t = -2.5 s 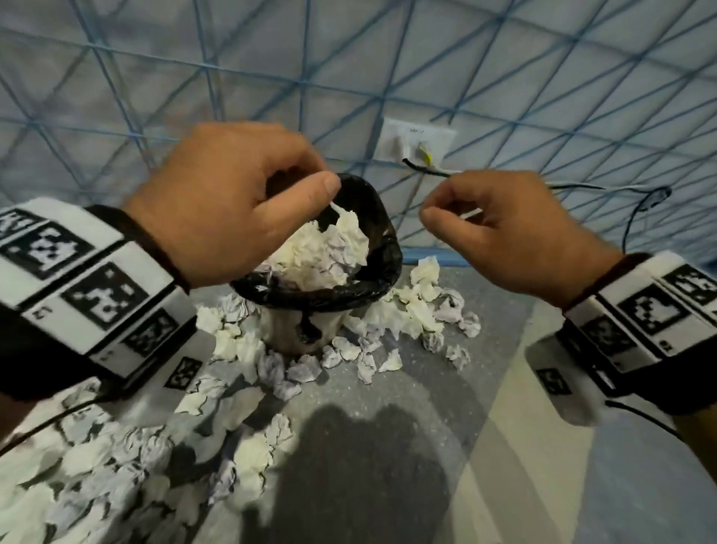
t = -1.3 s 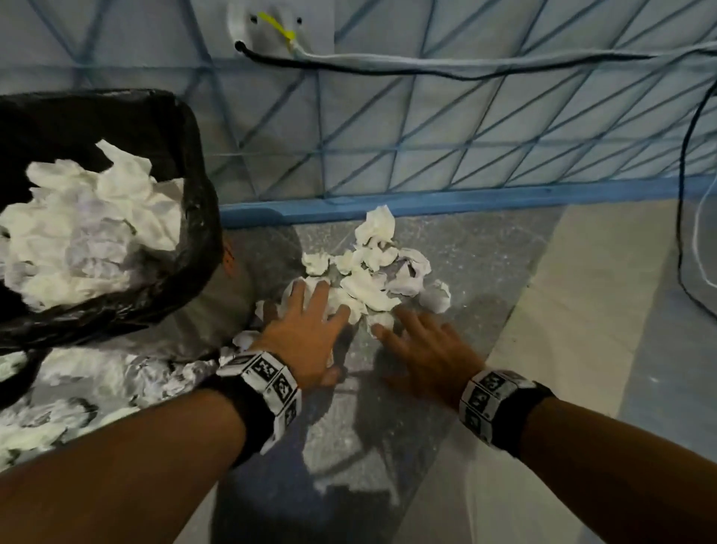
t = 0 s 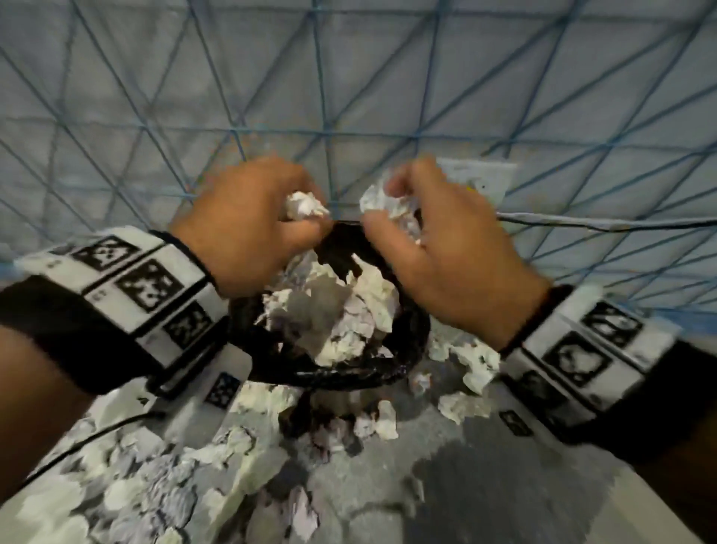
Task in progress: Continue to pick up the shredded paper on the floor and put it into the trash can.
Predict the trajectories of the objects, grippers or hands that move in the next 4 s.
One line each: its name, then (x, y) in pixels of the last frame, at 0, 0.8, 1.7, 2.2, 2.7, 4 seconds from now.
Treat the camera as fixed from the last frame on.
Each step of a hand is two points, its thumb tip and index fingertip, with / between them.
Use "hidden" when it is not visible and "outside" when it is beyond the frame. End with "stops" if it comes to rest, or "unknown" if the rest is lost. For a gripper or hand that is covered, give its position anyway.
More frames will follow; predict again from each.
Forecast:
cream crumpled tissue handful: (468, 393) (468, 393) (490, 403) (568, 322) (327, 279) hidden
lilac crumpled paper handful: (538, 386) (538, 386) (524, 386) (459, 335) (358, 254) hidden
small white paper scraps: (444, 350) (444, 350) (444, 350) hidden hidden (481, 356)
left hand: (337, 221)/(327, 207) (459, 258)/(431, 245) (479, 424)/(480, 398) (574, 363)/(557, 337) (334, 297)/(316, 267) (498, 379)/(475, 332)
right hand: (367, 211)/(384, 197) (548, 304)/(540, 299) (518, 400)/(514, 371) (538, 373)/(546, 380) (348, 278)/(350, 241) (503, 366)/(487, 320)

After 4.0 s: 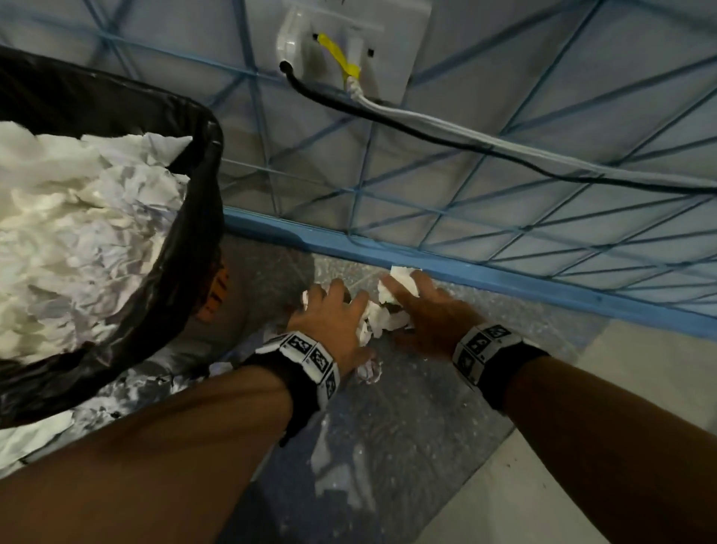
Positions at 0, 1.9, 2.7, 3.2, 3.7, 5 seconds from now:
small white paper scraps: (364, 322) (102, 201) hidden hidden hidden hidden
white crumpled tissue: (399, 285) (35, 215) hidden hidden hidden hidden
small grey paper ball: (280, 346) (280, 346) hidden hidden (189, 400) hidden
small crumpled paper ball: hidden (265, 442) (360, 375) hidden hidden hidden
left hand: (374, 353)/(365, 292) (55, 266)/(71, 236) (295, 391)/(311, 343) (254, 388)/(271, 360) (187, 433)/(206, 403) (59, 270)/(88, 179)
right hand: (388, 336)/(386, 278) outside/(18, 198) (352, 401)/(349, 362) (288, 464)/(299, 401) (181, 506)/(177, 480) (2, 282)/(62, 187)

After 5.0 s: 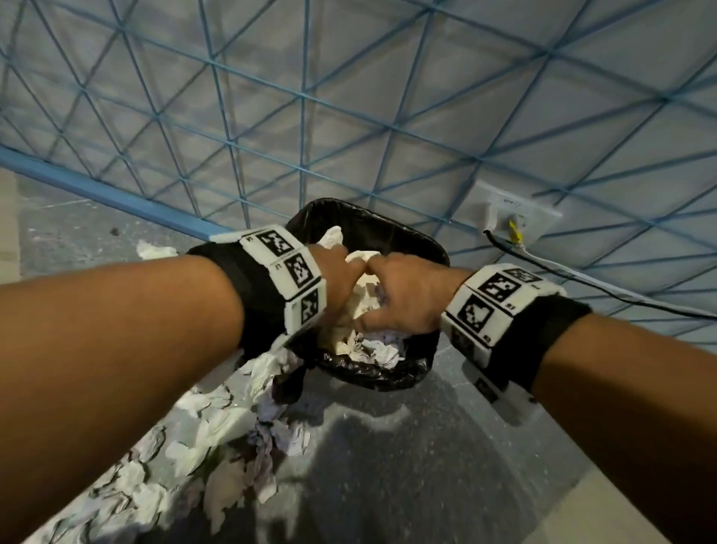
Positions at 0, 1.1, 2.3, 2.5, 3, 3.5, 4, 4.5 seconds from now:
cream crumpled tissue wad: hidden (206, 505) (243, 473) (249, 484) (338, 244) hidden hidden hidden
lilac crumpled paper wad: hidden (243, 487) (262, 508) (287, 537) (382, 272) hidden hidden hidden
white and grey paper handful: hidden hidden hidden hidden hidden hidden (127, 526) (151, 498)
left hand: (352, 316)/(361, 266) (74, 529)/(89, 486) (250, 491)/(241, 447) (246, 496)/(241, 470) (339, 261)/(318, 242) (248, 298)/(244, 291) outside/(124, 495) (173, 535)/(169, 488)
right hand: (349, 321)/(358, 271) (270, 496)/(275, 450) (258, 517)/(260, 490) outside/(275, 525) (353, 288)/(370, 254) (378, 321)/(380, 289) (221, 511)/(212, 446) (191, 483)/(205, 461)

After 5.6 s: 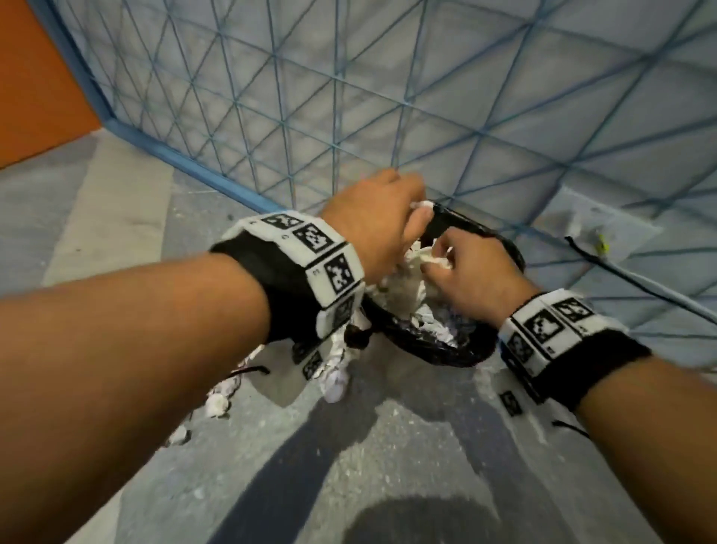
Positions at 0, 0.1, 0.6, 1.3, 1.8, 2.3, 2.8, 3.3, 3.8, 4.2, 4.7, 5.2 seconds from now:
white and grey paper handful: (423, 209) (425, 241) (435, 237) hidden hidden hidden hidden hidden hidden hidden hidden hidden
cream crumpled paper handful: (431, 258) (436, 257) (437, 274) hidden hidden hidden hidden hidden hidden hidden hidden hidden
long white tissue bunch: hidden hidden hidden hidden hidden (124, 334) (149, 334) (168, 193) (446, 205) (434, 206) (427, 202) (419, 213)
grey crumpled paper handful: hidden hidden hidden hidden (176, 373) (178, 382) (185, 377) (217, 269) (442, 275) (438, 290) (437, 301) hidden
left hand: (432, 204)/(418, 198) (432, 237)/(420, 224) (433, 237)/(422, 236) (392, 225)/(401, 219) (142, 381)/(181, 335) (145, 407)/(167, 374) (165, 377)/(179, 373) (193, 254)/(231, 236) (449, 219)/(466, 195) (443, 267)/(449, 253) (445, 251)/(450, 232) (215, 275)/(230, 257)
right hand: (423, 263)/(434, 258) (418, 284)/(423, 281) (430, 278)/(432, 273) (378, 299)/(396, 278) (194, 421)/(218, 381) (142, 421)/(178, 389) (159, 419)/(178, 395) (203, 289)/(220, 271) (427, 282)/(444, 282) (433, 288)/(442, 280) (460, 297)/(459, 311) (242, 303)/(253, 297)

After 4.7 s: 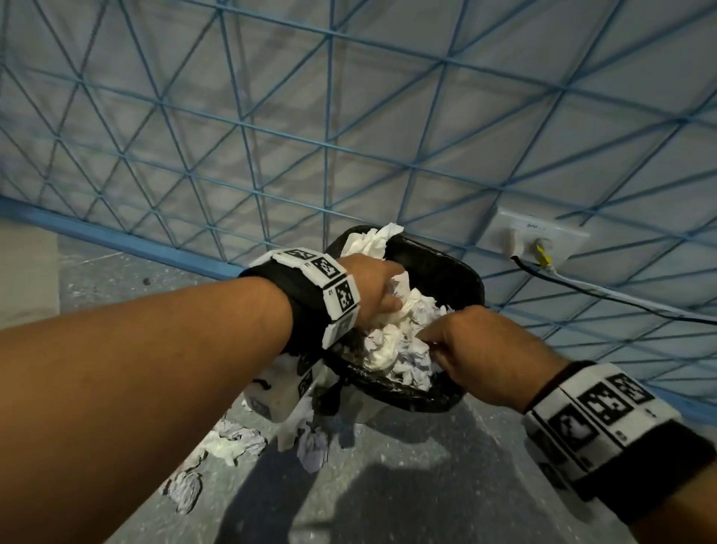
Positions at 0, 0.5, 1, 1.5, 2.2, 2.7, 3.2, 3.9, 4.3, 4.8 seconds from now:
twisted white paper scraps: outside outside outside outside (65, 512) (382, 272) hidden hidden hidden hidden
small greyish paper wads: outside outside outside (217, 479) (235, 484) (414, 311) (396, 325) hidden hidden hidden
cream and lilac paper scraps: hidden hidden hidden hidden hidden hidden hidden (184, 460) (216, 432) (236, 394)
cream and lilac paper bunch: (303, 431) (303, 431) (303, 431) (303, 431) (303, 431) (303, 431) (303, 431) (303, 431) (284, 431) (277, 463)
left hand: (404, 297)/(403, 271) (139, 405)/(156, 368) outside outside (54, 468)/(58, 464) (370, 266)/(364, 256) (365, 317)/(361, 306) (219, 374)/(221, 355) (260, 467)/(265, 421) (260, 453)/(259, 438)
right hand: (431, 349)/(433, 363) (185, 449)/(198, 425) outside (154, 524)/(155, 483) (128, 543)/(133, 511) (398, 337)/(395, 317) (391, 348)/(387, 318) (243, 473)/(247, 442) (265, 470)/(274, 411) (266, 475)/(278, 466)

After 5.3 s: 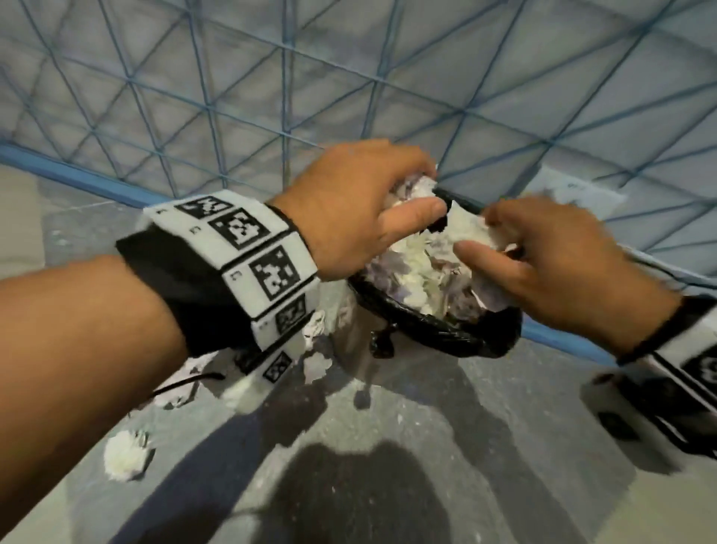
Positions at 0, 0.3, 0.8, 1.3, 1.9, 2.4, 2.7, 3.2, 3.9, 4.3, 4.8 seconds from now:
cream and lilac paper scraps: (412, 191) (454, 241) hidden hidden hidden hidden hidden hidden hidden hidden hidden
cream and lilac paper bunch: (476, 247) (434, 284) hidden hidden hidden hidden hidden hidden hidden hidden hidden
grey crumpled paper wad: hidden hidden hidden hidden (154, 381) (171, 360) (213, 350) (430, 241) hidden hidden hidden
white crumpled tissue clump: (280, 336) (280, 336) (280, 336) (280, 336) (263, 348) (257, 363) (245, 373) (449, 253) (450, 267) (450, 267) hidden
small cream paper scrap: (317, 366) (317, 366) (317, 366) (317, 366) (317, 366) (317, 366) (317, 366) (317, 366) (317, 366) (287, 408) (310, 352)
left hand: (443, 200)/(432, 170) (435, 254)/(427, 238) (435, 179)/(422, 162) (172, 396)/(178, 355) (198, 428)/(202, 379) (202, 385)/(194, 378) (215, 332)/(215, 317) (432, 243)/(428, 221) (347, 235)/(353, 199) (156, 438)/(154, 405) (156, 417)/(166, 394)
right hand: (453, 253)/(477, 247) (423, 301)/(441, 291) (474, 228)/(474, 207) (241, 420)/(250, 397) (252, 376)/(255, 351) (249, 377)/(251, 366) (237, 404)/(233, 380) (440, 276)/(441, 278) (463, 264)/(455, 227) (256, 452)/(262, 430) (297, 359)/(299, 351)

